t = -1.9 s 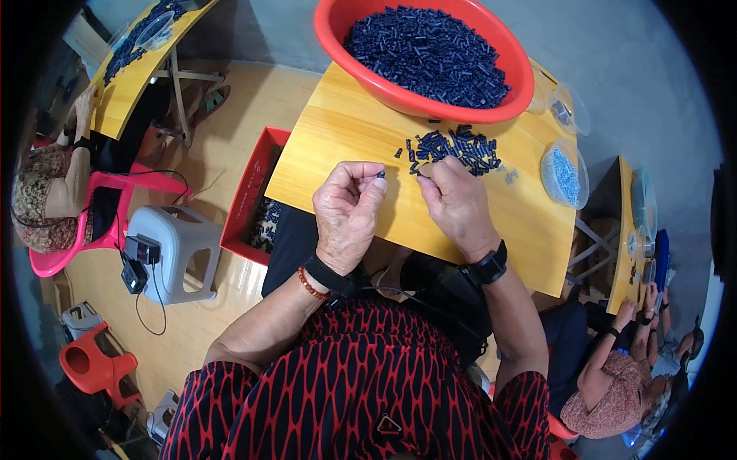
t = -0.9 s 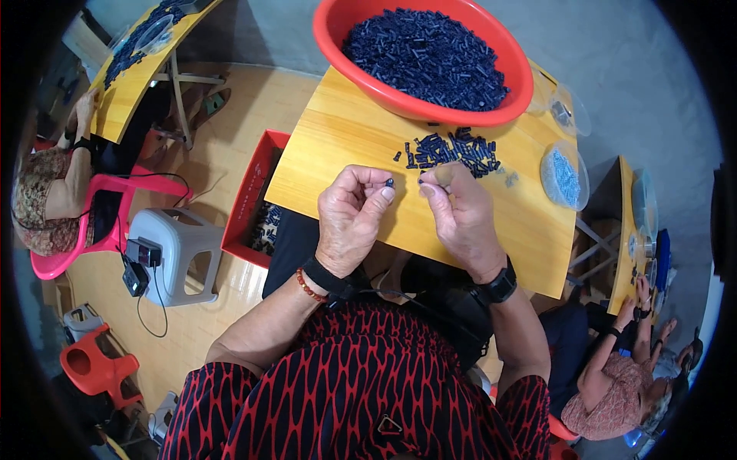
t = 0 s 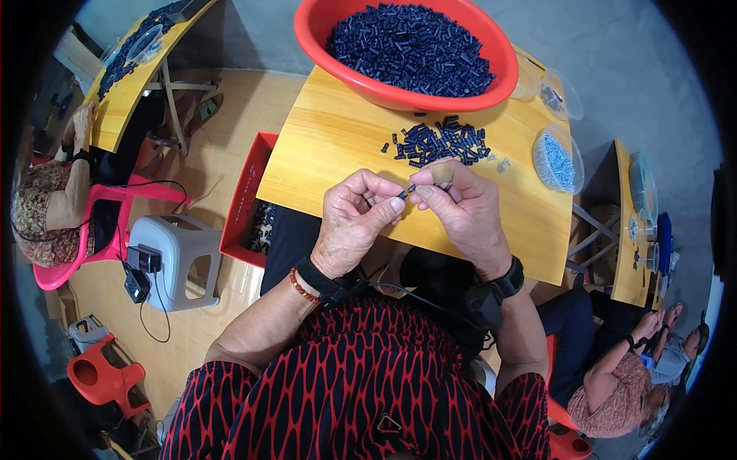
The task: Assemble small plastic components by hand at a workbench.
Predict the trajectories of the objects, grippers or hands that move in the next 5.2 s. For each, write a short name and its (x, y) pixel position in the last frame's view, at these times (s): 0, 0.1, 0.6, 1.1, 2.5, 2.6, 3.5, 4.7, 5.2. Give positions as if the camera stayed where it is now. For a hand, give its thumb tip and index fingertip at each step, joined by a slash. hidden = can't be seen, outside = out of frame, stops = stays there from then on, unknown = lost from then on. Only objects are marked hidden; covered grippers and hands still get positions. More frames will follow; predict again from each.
small navy plastic sleeve: (402, 195) (402, 195) (402, 195) (400, 199) hidden hidden (228, 160) (395, 186) (395, 188)
left hand: (400, 201)/(395, 193) (401, 202)/(397, 194) (400, 201)/(396, 195) (399, 203)/(396, 199) (411, 218)/(412, 222) (409, 219)/(409, 221) (234, 158)/(225, 164) (399, 189)/(396, 185) (400, 195)/(395, 188)
right hand: (422, 190)/(420, 180) (420, 190)/(416, 182) (418, 194)/(417, 187) (413, 202)/(408, 198) (408, 233)/(413, 206) (408, 232)/(414, 208) (419, 171)/(422, 169) (517, 180)/(517, 174) (511, 189)/(512, 183)

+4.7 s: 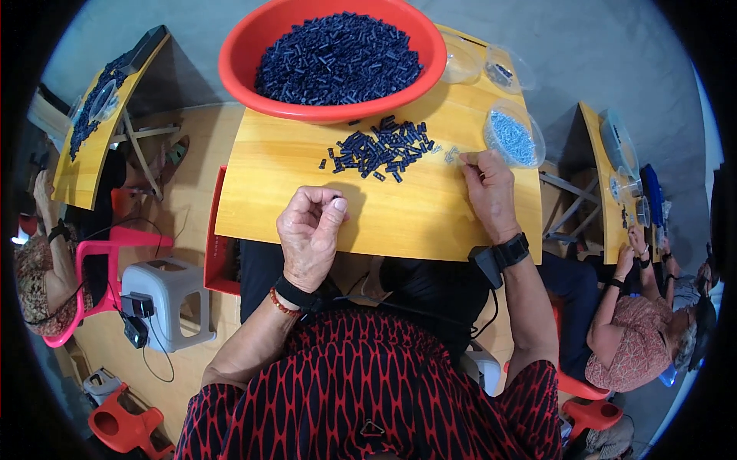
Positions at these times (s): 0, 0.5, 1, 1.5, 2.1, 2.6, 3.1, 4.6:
small navy plastic sleeve: (336, 199) (337, 202) (340, 202) (344, 202) (347, 204) (351, 207) (350, 202) (311, 188)
left hand: (340, 202)/(337, 198) (343, 207)/(337, 201) (343, 208)/(342, 198) (346, 210)/(342, 198) (348, 209)/(341, 201) (351, 211)/(346, 209) (348, 210)/(343, 206) (313, 193)/(310, 182)
right hand: (469, 166)/(468, 160) (465, 177)/(465, 170) (464, 178)/(465, 176) (415, 189)/(412, 173) (361, 201)/(357, 194) (365, 205)/(359, 200) (364, 203)/(366, 198) (351, 235)/(354, 230)

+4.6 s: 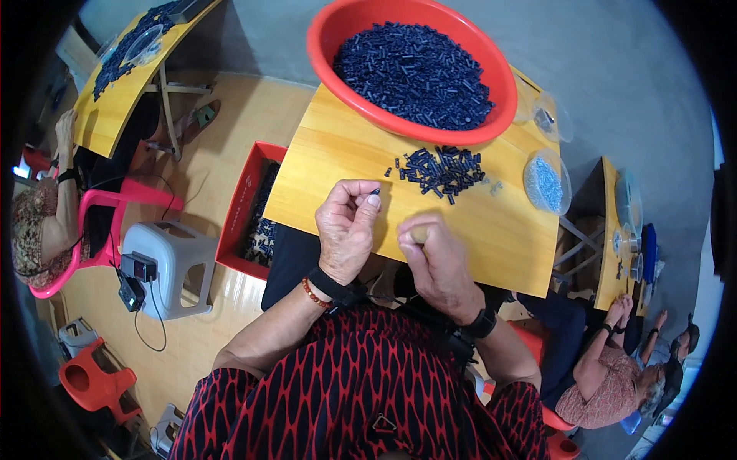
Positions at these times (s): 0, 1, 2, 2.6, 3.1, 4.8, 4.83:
small navy plastic sleeve: (375, 192) (453, 221) (444, 213) (435, 205) (433, 219) hidden hidden
left hand: (376, 197)/(375, 186) (449, 225)/(449, 217) (439, 217)/(443, 210) (425, 212)/(428, 206) (424, 220)/(428, 223) (246, 194)/(237, 187) (252, 191)/(240, 182)
right hand: (406, 246)/(410, 241) (476, 211)/(472, 202) (457, 211)/(454, 206) (453, 215)/(458, 187) (430, 233)/(436, 210) (465, 212)/(465, 206) (460, 209)/(461, 202)

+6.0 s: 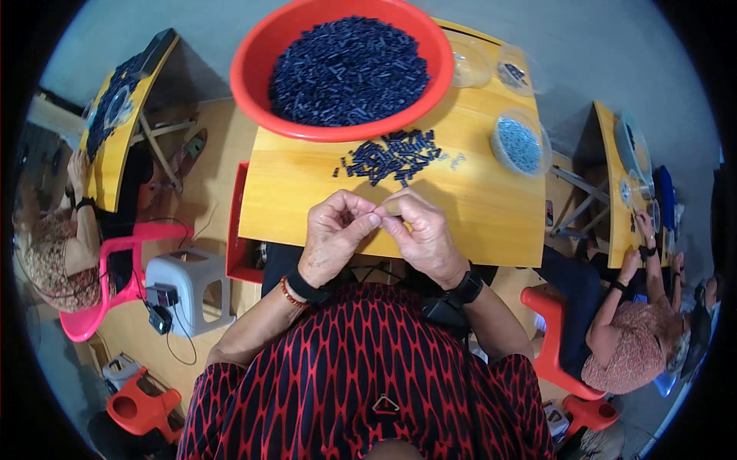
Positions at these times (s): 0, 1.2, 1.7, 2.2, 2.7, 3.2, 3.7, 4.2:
left hand: (375, 216)/(372, 209) (361, 209)/(364, 206) stops
right hand: (391, 214)/(389, 210) (460, 177)/(465, 176) (460, 172)/(467, 171) (457, 174)/(464, 170) (456, 171)/(457, 166) (451, 175)/(455, 168) (458, 181)/(460, 174) (449, 184)/(450, 182)

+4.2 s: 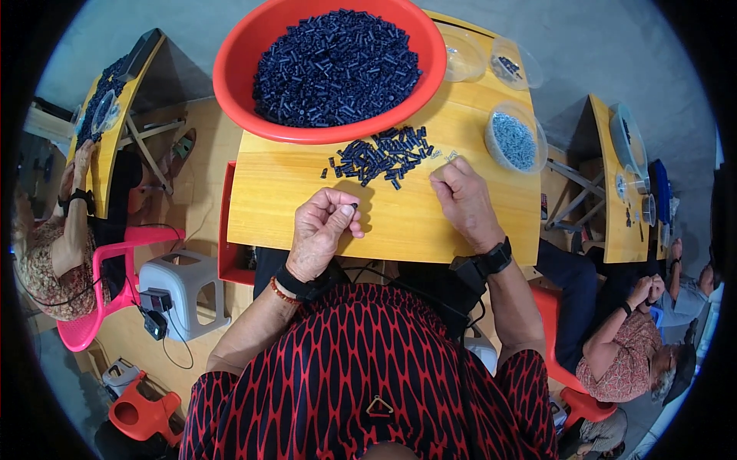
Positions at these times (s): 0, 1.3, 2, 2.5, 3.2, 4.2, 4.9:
tiny metal spring: hidden (412, 185) (374, 208) (369, 209) (367, 212) stops
right hand: (440, 183)/(442, 181) (419, 190)/(423, 187) (382, 212)/(381, 205) (375, 213)/(376, 205) (372, 215)/(375, 205) stops

